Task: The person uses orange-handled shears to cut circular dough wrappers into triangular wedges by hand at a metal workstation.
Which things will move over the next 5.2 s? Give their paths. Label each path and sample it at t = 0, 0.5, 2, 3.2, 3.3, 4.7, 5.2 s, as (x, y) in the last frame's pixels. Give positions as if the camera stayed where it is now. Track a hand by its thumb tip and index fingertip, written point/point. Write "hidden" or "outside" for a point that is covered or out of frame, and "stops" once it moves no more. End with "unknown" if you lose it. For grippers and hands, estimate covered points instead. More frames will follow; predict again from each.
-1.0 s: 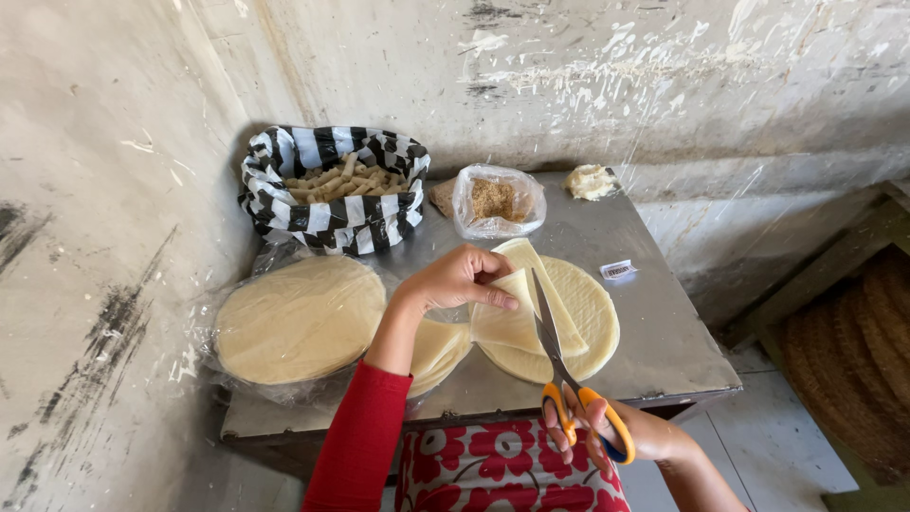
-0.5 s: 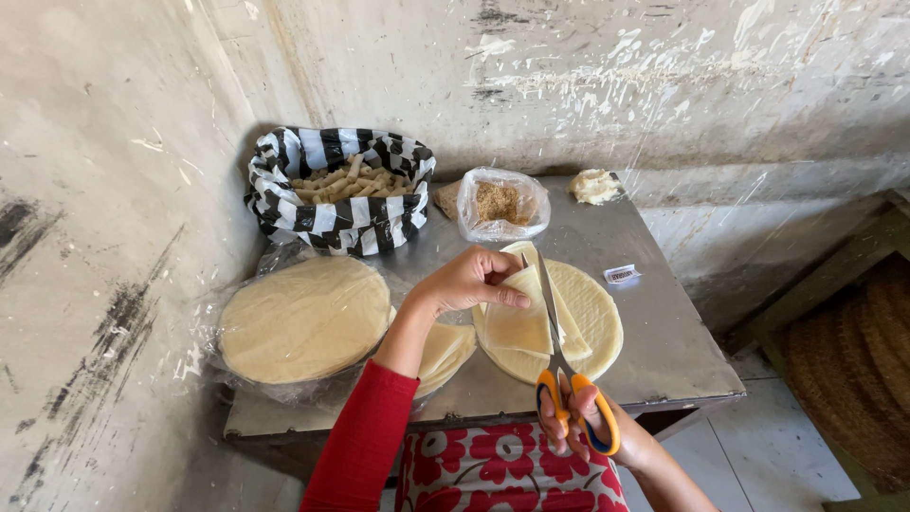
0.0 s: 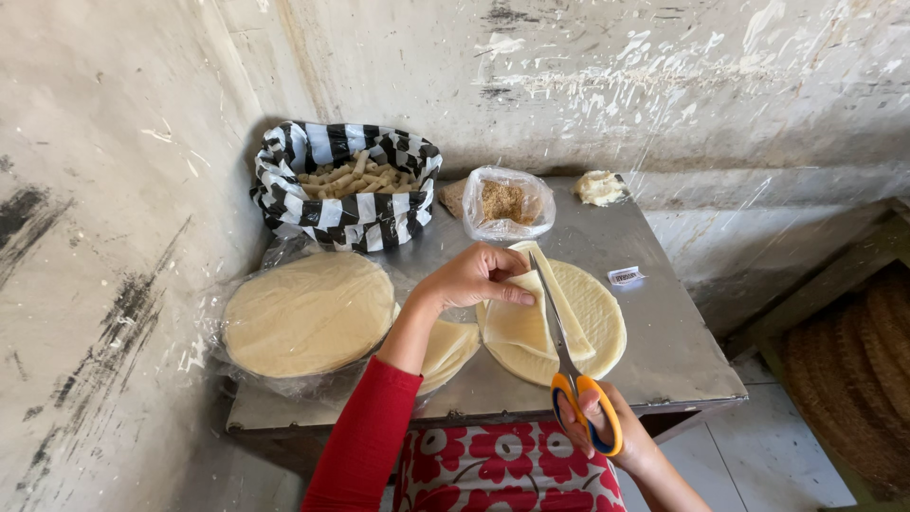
orange-handled scissors: (570, 370) (602, 304) (555, 305) stops
dough wrapper wedges: (518, 316) (516, 287) (486, 244) (526, 229) (519, 248) (421, 332) (438, 343)
left hand: (528, 303)/(527, 294) (504, 269)/(505, 257) (489, 234)/(483, 224) (479, 231)/(482, 221) (486, 237)/(490, 227) (392, 346)/(354, 321) (467, 332)/(445, 311)
right hand: (595, 396)/(573, 421) (573, 309)/(590, 308) (510, 233)/(486, 222) (571, 184)/(573, 177) (547, 202)/(547, 194) (436, 324)/(430, 292) (530, 302)/(540, 284)

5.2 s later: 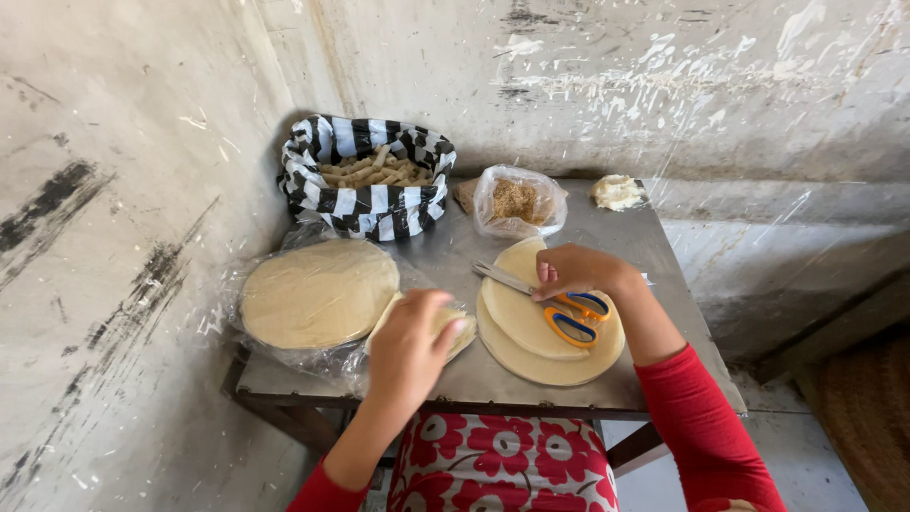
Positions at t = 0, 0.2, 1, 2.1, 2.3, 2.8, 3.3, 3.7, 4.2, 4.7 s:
orange-handled scissors: (555, 303) (555, 303) (611, 301) (616, 259) stops
half-circle dough wrapper: (520, 310) (520, 310) (520, 310) (520, 310) (541, 281) (545, 277) (549, 280) (571, 323) (544, 318) (532, 308)
left hand: (465, 320)/(446, 298) (519, 358)/(517, 325) (531, 357)/(523, 343) (509, 349)/(521, 341) (522, 339)/(523, 334) (511, 342)/(519, 335) (533, 325)/(515, 316) (522, 352)/(505, 345) (505, 329)/(489, 333) (499, 329)/(484, 329)
right hand: (534, 299)/(546, 283) (533, 278)/(547, 265) (592, 291)/(596, 273) (550, 329)/(551, 309) (548, 343)/(546, 310) (565, 355)/(551, 311) (547, 306)/(547, 294) (540, 344)/(536, 324) (551, 330)/(544, 302) (554, 330)/(556, 321)

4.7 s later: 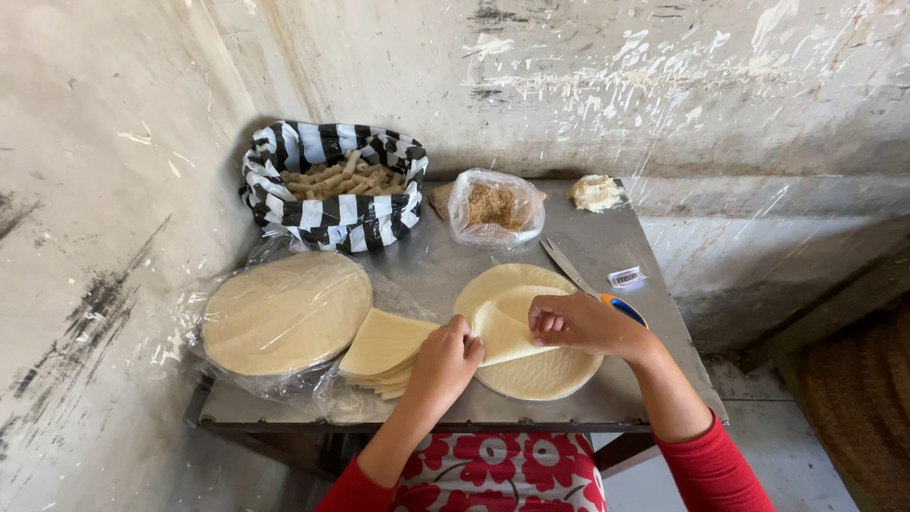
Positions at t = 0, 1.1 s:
left hand: (480, 341)/(464, 342) (491, 335)/(474, 312)

